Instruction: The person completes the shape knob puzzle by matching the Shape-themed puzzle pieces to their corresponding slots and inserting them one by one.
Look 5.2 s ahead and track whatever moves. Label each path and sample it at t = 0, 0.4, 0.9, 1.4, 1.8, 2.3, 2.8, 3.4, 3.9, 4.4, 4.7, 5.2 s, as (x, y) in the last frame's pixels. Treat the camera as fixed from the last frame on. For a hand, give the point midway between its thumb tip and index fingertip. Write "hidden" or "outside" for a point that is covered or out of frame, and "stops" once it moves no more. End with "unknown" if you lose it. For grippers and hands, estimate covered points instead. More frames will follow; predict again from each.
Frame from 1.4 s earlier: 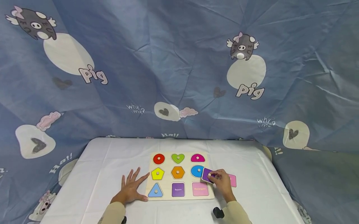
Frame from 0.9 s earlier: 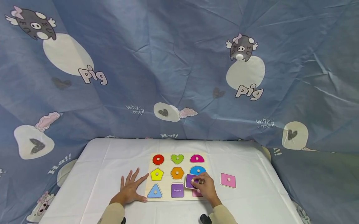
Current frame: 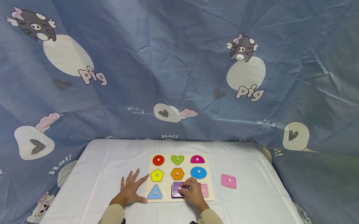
pink rectangle puzzle piece: (229, 181) (229, 181) (229, 181) (229, 181) (229, 181) (229, 181) (229, 181) (228, 181) (228, 181) (226, 181) (222, 183) (209, 186)
right hand: (175, 188) (173, 189) (173, 190) (180, 186) (198, 178) (224, 179) (226, 180) (226, 181) (226, 180) (225, 180) (220, 181) (207, 184)

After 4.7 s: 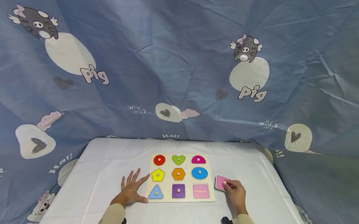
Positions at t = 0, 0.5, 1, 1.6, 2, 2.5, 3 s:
pink rectangle puzzle piece: (223, 184) (211, 186) (201, 189) stops
right hand: (221, 182) (208, 184) (197, 187) stops

